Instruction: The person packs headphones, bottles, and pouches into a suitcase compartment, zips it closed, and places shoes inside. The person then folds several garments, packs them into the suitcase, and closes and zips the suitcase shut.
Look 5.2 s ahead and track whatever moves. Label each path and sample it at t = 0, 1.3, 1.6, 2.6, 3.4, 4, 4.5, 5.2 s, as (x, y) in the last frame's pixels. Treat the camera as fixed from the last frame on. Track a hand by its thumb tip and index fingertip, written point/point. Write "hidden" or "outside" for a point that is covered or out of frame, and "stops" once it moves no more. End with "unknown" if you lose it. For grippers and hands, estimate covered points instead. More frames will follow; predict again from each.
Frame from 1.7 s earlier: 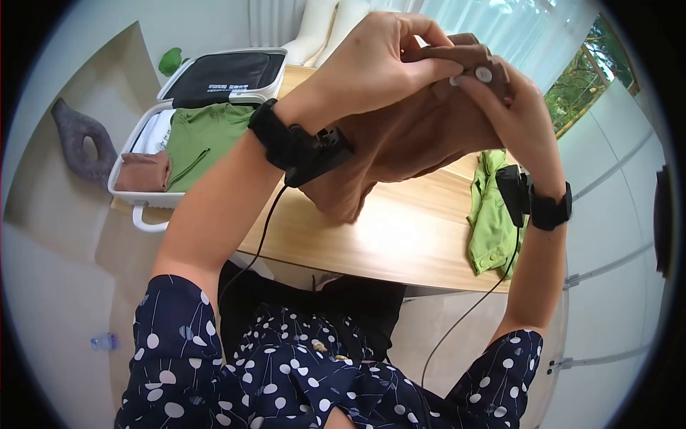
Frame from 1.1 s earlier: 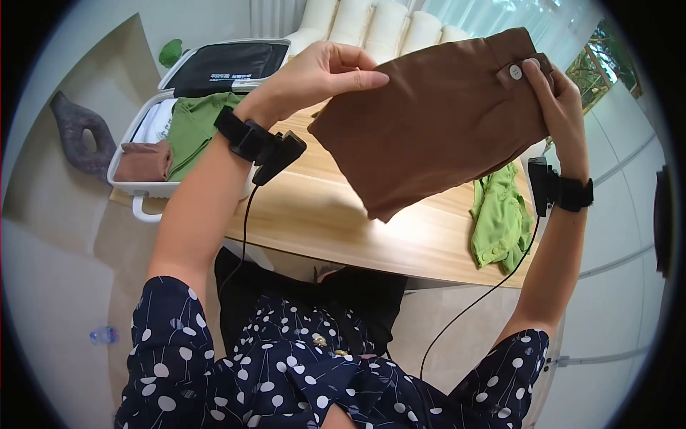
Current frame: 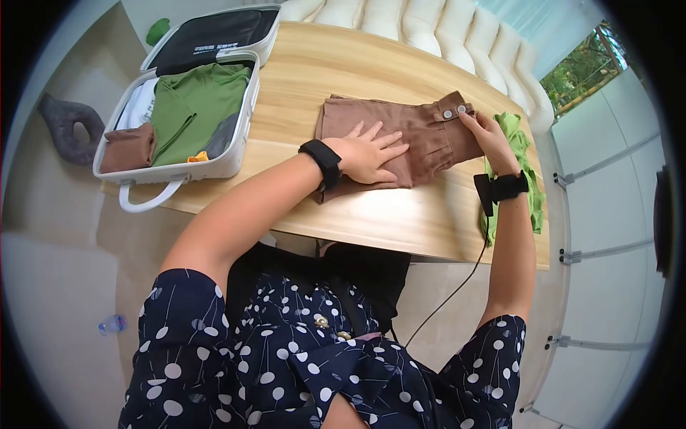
brown shorts with white buttons: (405, 142) (375, 142) (378, 139) hidden (218, 116) (221, 118) (202, 105) (202, 105)
green shorts with elastic waistband: (506, 161) (506, 161) (506, 161) (506, 161) (506, 161) (506, 161) (506, 144) (413, 119)
left hand: (394, 179)/(401, 146) (348, 128)/(337, 94) (368, 113)/(373, 82) unknown
right hand: (461, 112)/(458, 121) (412, 128)/(407, 133) (410, 122)/(413, 114) unknown

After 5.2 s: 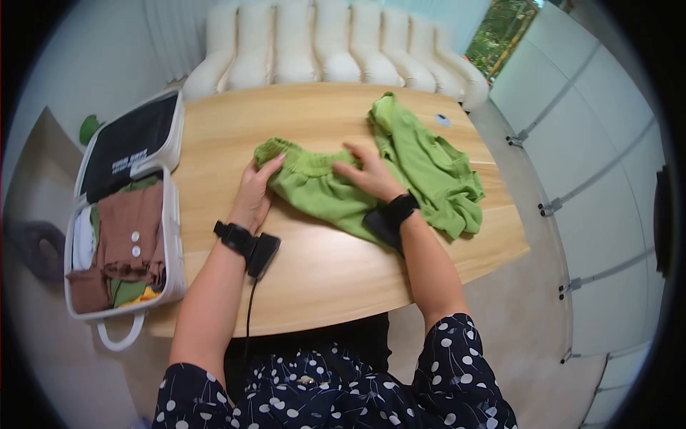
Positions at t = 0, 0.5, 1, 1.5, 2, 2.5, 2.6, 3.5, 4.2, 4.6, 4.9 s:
green shorts with elastic waistband: (322, 191) (307, 193) (308, 193) (298, 141) (301, 188) (269, 259) (260, 264) (228, 254) (99, 267) (97, 282) (110, 266)
left hand: (280, 155)/(281, 148) (268, 149)/(269, 147) (265, 143)/(272, 147) (251, 63)/(245, 60) (251, 91)/(232, 86) (295, 90)/(269, 83) (288, 96)/(272, 74) (169, 256)/(177, 222) (67, 229)/(64, 216) (82, 285)/(77, 257) (94, 293)/(102, 258)
right hand: (335, 169)/(346, 147) (338, 158)/(341, 152) (339, 157)/(347, 149) (421, 52)/(412, 50) (370, 79)/(387, 80) (323, 93)/(316, 55) (315, 120)/(294, 44) (364, 50)/(355, 40) (135, 228)/(156, 214) (137, 245)/(121, 220) (155, 262)/(150, 248)

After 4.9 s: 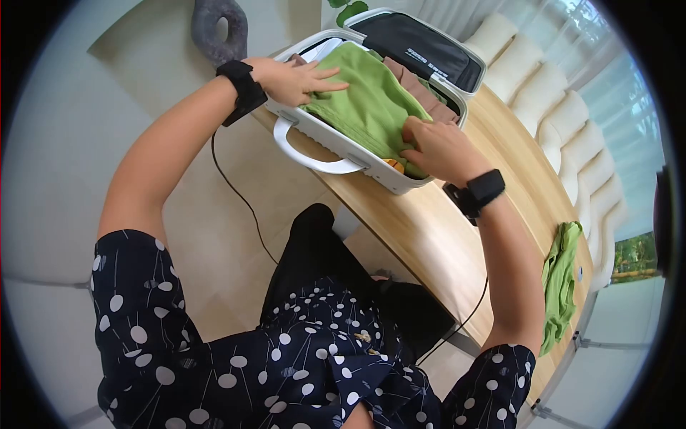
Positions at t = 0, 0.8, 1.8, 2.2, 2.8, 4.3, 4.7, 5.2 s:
green sleeveless hoodie: (561, 281) (561, 281) (558, 287) (525, 250) (543, 251) (535, 253) (541, 255) (550, 248)
left hand: (300, 97)/(342, 88) (340, 136)/(372, 86) (538, 235)/(536, 210) (503, 181)/(495, 165) (504, 174)/(502, 177) (510, 155)/(516, 162) (525, 175)/(527, 175) (525, 198)/(521, 196)
right hand: (409, 152)/(415, 139) (381, 167)/(408, 112) (525, 263)/(529, 250) (547, 253)/(553, 250) (581, 272)/(579, 265) (579, 278)/(571, 272) (570, 268)/(575, 265) (543, 285)/(543, 277)

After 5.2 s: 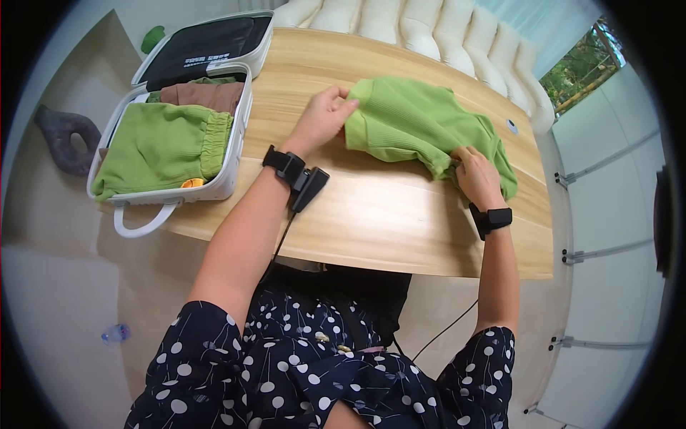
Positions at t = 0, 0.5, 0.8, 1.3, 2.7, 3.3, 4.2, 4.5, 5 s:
green sleeveless hoodie: (423, 127) (439, 129) (440, 132) (457, 153) (515, 130) (476, 106) hidden hidden hidden
left hand: (358, 99)/(356, 101) (380, 118)/(383, 128) (384, 125)/(385, 130) (379, 136)/(373, 125) (382, 72)/(376, 69) outside unknown
right hand: (460, 165)/(454, 158) (402, 173)/(398, 151) (449, 173)/(452, 163) (515, 177)/(512, 169) (632, 109)/(619, 97) (612, 106)/(596, 90) unknown

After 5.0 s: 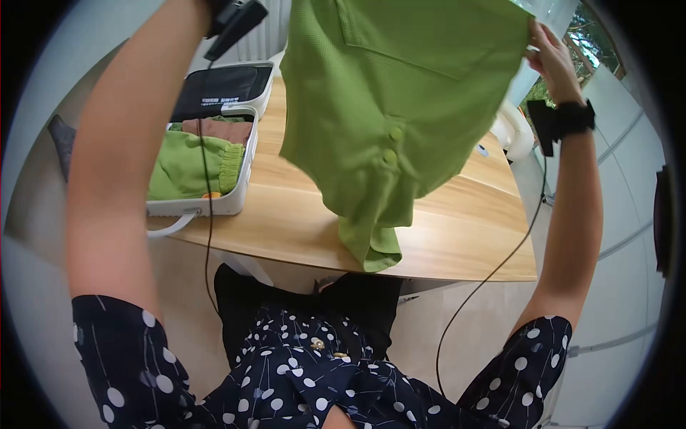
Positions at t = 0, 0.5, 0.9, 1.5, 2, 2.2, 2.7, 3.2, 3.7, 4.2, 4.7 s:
green sleeveless hoodie: hidden (439, 35) (353, 206) (372, 137) (366, 152) (365, 153) (360, 167) (358, 179) (354, 158) (343, 147) (356, 147)

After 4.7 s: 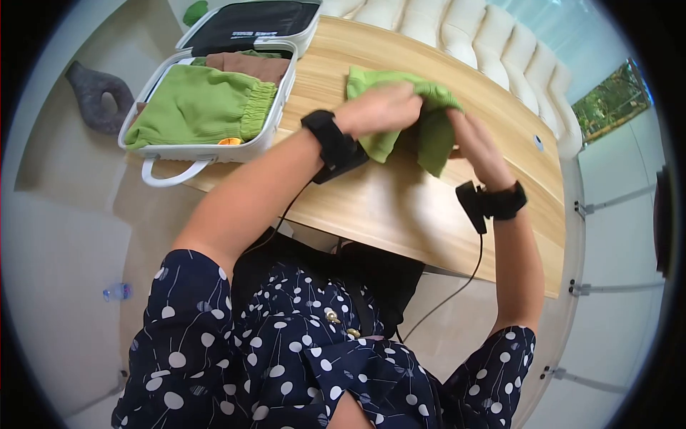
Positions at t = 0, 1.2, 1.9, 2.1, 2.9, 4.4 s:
green sleeveless hoodie: (413, 113) (485, 143) (241, 69) (188, 39) (188, 85) (148, 57)
left hand: (415, 102)/(403, 110) (374, 56)/(435, 75) (163, 8)/outside outside unknown
right hand: (450, 110)/(436, 110) (532, 56)/(522, 24) (419, 48)/(386, 46) (317, 24)/(305, 32) (241, 130)/(243, 81) (200, 4)/outside

